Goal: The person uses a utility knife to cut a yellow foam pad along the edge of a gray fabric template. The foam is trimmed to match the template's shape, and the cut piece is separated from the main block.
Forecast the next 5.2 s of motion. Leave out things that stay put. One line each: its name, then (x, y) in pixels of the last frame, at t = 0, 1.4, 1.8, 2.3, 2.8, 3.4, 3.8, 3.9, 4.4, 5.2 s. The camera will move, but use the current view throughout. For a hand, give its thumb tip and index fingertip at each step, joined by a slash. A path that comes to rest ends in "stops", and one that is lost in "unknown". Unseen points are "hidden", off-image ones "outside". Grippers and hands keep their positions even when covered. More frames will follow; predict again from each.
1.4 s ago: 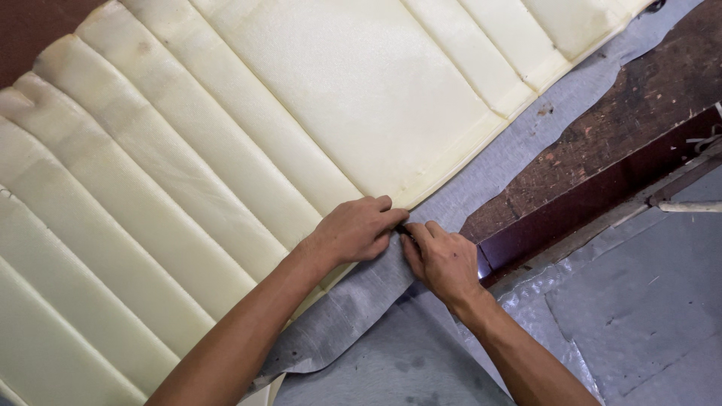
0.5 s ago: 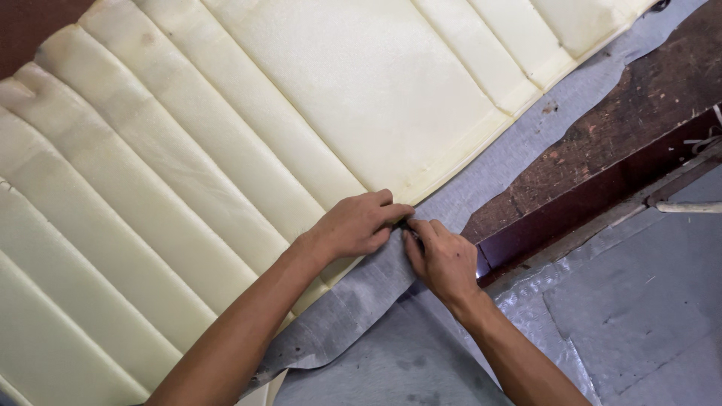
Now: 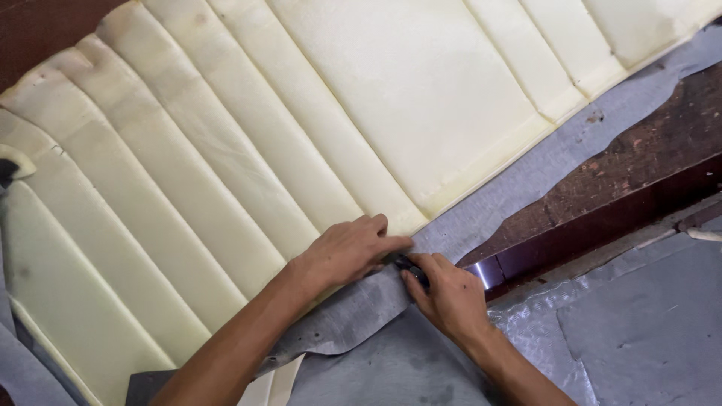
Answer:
gray fabric backing: (457, 231) (457, 231) (457, 231) (457, 231) (457, 231) (457, 231) (457, 231) (457, 231) (453, 225) (409, 263)
small black cutting tool: (412, 268) (410, 264) (409, 265) (412, 263) (408, 258) (421, 266) (412, 257) (412, 259) (407, 243) (448, 223)
left hand: (384, 262)/(406, 244) (374, 254)/(404, 235) (381, 251)/(398, 238) (385, 248)/(398, 238) (384, 246)/(401, 237) (389, 249)/(399, 236) (391, 240)/(386, 231) (390, 240)/(384, 236) (388, 232)/(382, 234) (391, 230)/(384, 231)
right hand: (404, 274)/(411, 260) (402, 266)/(412, 252) (401, 269)/(410, 256) (404, 267)/(415, 253) (399, 260)/(408, 251) (411, 268)/(420, 254) (406, 272)/(413, 244) (407, 269)/(415, 245) (399, 252)/(409, 241) (428, 231)/(431, 229)

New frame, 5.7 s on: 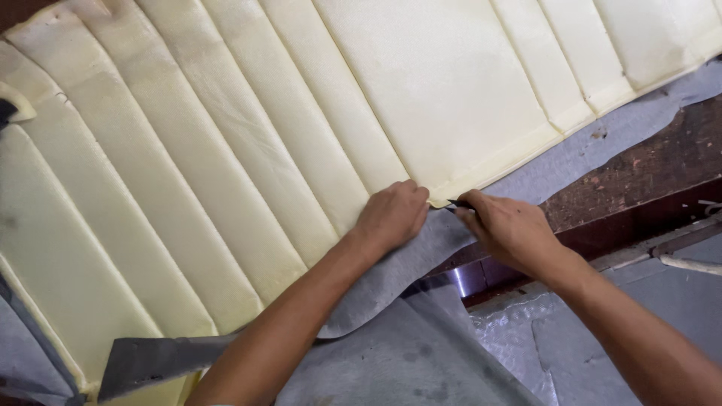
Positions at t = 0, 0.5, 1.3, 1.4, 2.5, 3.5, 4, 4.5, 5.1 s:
ribbed yellow foam pad: (293, 130) (301, 135) (305, 149) (314, 152) (302, 149) (302, 145) (304, 140) (305, 138) (300, 142)
gray fabric backing: (440, 235) (415, 257) (448, 236) (456, 234) (439, 233) (436, 234) (441, 241) (436, 238) (430, 237)
small black cutting tool: (460, 205) (432, 229) (383, 272) (395, 270) (397, 259) (414, 267) (396, 280) (386, 282) (369, 278)
left hand: (427, 206)/(418, 205) (407, 229)/(397, 219) (348, 269)/(340, 266) (361, 263)/(355, 261) (378, 246)/(370, 245) (370, 240)/(362, 240) (378, 235)/(370, 235) (352, 274)/(340, 259) (341, 268)/(333, 265)
right hand: (456, 217)/(464, 206) (425, 235)/(437, 234) (375, 285)/(380, 266) (388, 279)/(396, 264) (388, 264)/(402, 259) (400, 270)/(412, 248) (389, 288)/(394, 253) (377, 290)/(385, 270) (362, 285)/(372, 271)

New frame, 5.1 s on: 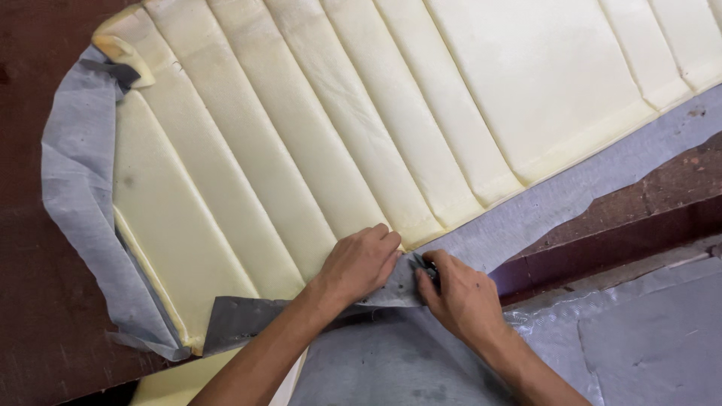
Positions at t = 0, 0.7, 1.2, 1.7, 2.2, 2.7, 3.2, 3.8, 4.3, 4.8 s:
ribbed yellow foam pad: (367, 122) (366, 122) (370, 119) (368, 120) (371, 120) (367, 121) (375, 127) (384, 120) (378, 129) (378, 129)
gray fabric backing: (496, 231) (495, 232) (498, 232) (497, 230) (501, 231) (491, 231) (498, 241) (511, 224) (498, 233) (497, 232)
small black cutting tool: (426, 267) (416, 262) (414, 259) (417, 259) (427, 262) (416, 292) (394, 286) (446, 229) (408, 269) (404, 265)
left hand: (398, 254)/(390, 251) (400, 252)/(392, 252) (399, 249)/(392, 247) (399, 250)/(390, 248) (391, 242)/(382, 243) (379, 242)/(371, 236) (339, 298)/(326, 273) (390, 261)/(383, 241) (387, 249)/(376, 246) (385, 247)/(376, 243)
right hand: (418, 273)/(429, 260) (414, 268)/(426, 262) (415, 266)/(421, 259) (415, 264)/(423, 258) (422, 266)/(427, 256) (411, 300)/(405, 256) (388, 298)/(386, 268) (430, 231)/(440, 201) (393, 272)/(404, 256) (391, 267)/(404, 253)

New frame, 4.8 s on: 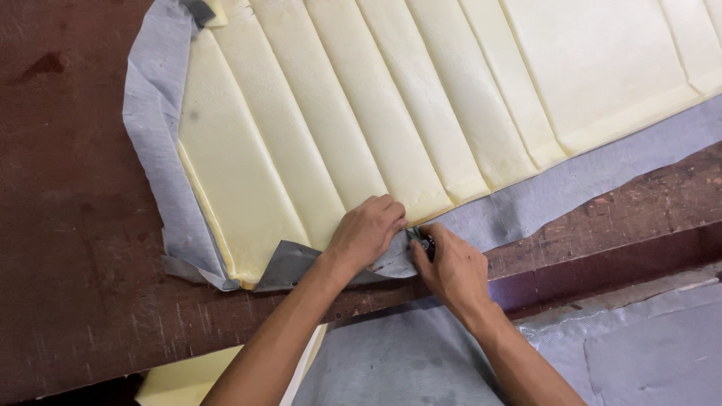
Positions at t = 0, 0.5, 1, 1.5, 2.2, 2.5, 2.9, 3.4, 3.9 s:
ribbed yellow foam pad: (406, 107) (405, 105) (406, 105) (409, 104) (409, 104) (414, 103) (440, 102) (448, 106) (422, 101)
gray fabric backing: (519, 211) (519, 211) (519, 211) (519, 211) (516, 210) (520, 212) (547, 216) (556, 210) (513, 210)
small black cutting tool: (424, 242) (420, 241) (418, 242) (418, 243) (424, 255) (437, 252) (414, 263) (413, 260) (415, 254)
left hand: (406, 223)/(398, 220) (407, 223)/(400, 219) (408, 224)/(400, 220) (407, 224)/(400, 219) (398, 205)/(388, 207) (392, 246)/(379, 224) (372, 265)/(356, 241) (369, 253)/(376, 237) (386, 232)/(382, 229)
right hand: (412, 243)/(424, 231) (412, 247)/(421, 233) (412, 247)/(420, 236) (412, 244)/(420, 240) (419, 261)/(420, 227) (428, 257)/(431, 231) (408, 269)/(408, 249) (407, 266)/(403, 234) (406, 257)/(409, 232)

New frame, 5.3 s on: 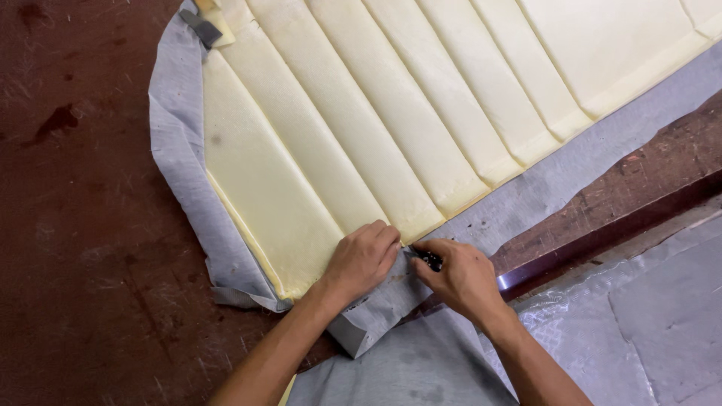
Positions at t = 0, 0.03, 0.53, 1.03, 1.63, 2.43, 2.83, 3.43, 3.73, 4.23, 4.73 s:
ribbed yellow foam pad: (406, 107) (406, 107) (405, 107) (408, 107) (412, 104) (434, 94) (427, 93) stops
gray fabric backing: (519, 205) (519, 205) (519, 205) (519, 205) (522, 207) (549, 181) (541, 181) stops
small black cutting tool: (426, 258) (426, 258) (416, 259) (418, 258) (426, 277) (436, 249) (418, 260) (408, 262) stops
right hand: (416, 263)/(417, 247) (416, 263)/(418, 247) (410, 262)/(421, 254) (411, 259)/(419, 254) (416, 277)/(412, 246) (424, 252)/(430, 230) (408, 266)/(420, 245) (398, 266)/(408, 249) (397, 266)/(407, 251) stops

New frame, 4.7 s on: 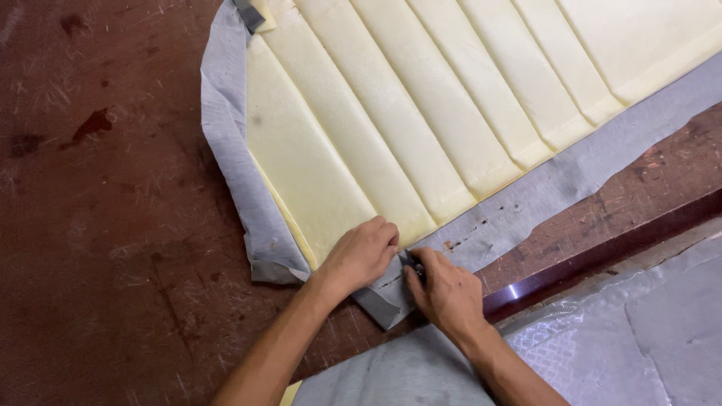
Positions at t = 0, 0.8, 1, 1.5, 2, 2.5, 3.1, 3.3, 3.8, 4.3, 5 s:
gray fabric backing: (548, 188) (548, 188) (548, 188) (548, 188) (548, 188) (548, 188) (548, 188) (548, 188) (548, 188) (548, 188) (534, 209)
small black cutting tool: (413, 264) (418, 262) (416, 263) (418, 265) (423, 266) (419, 258) (417, 256) (418, 256) (423, 257) (415, 253) (355, 274)
left hand: (395, 246)/(392, 243) (405, 239)/(393, 235) (406, 241)/(396, 235) (389, 257)/(415, 242) (395, 255)/(416, 247) (396, 251)/(402, 244) (395, 254)/(403, 244) (395, 254)/(409, 242) (393, 251)/(413, 238) (393, 252)/(412, 235) (324, 291)/(323, 271)
right hand: (406, 270)/(415, 256) (409, 268)/(420, 252) (407, 270)/(416, 252) (408, 271)/(417, 254) (412, 270)/(423, 255) (409, 264)/(419, 250) (409, 261)/(419, 252) (411, 261)/(416, 250) (412, 261)/(422, 252) (410, 258)/(410, 240) (362, 279)/(349, 258)

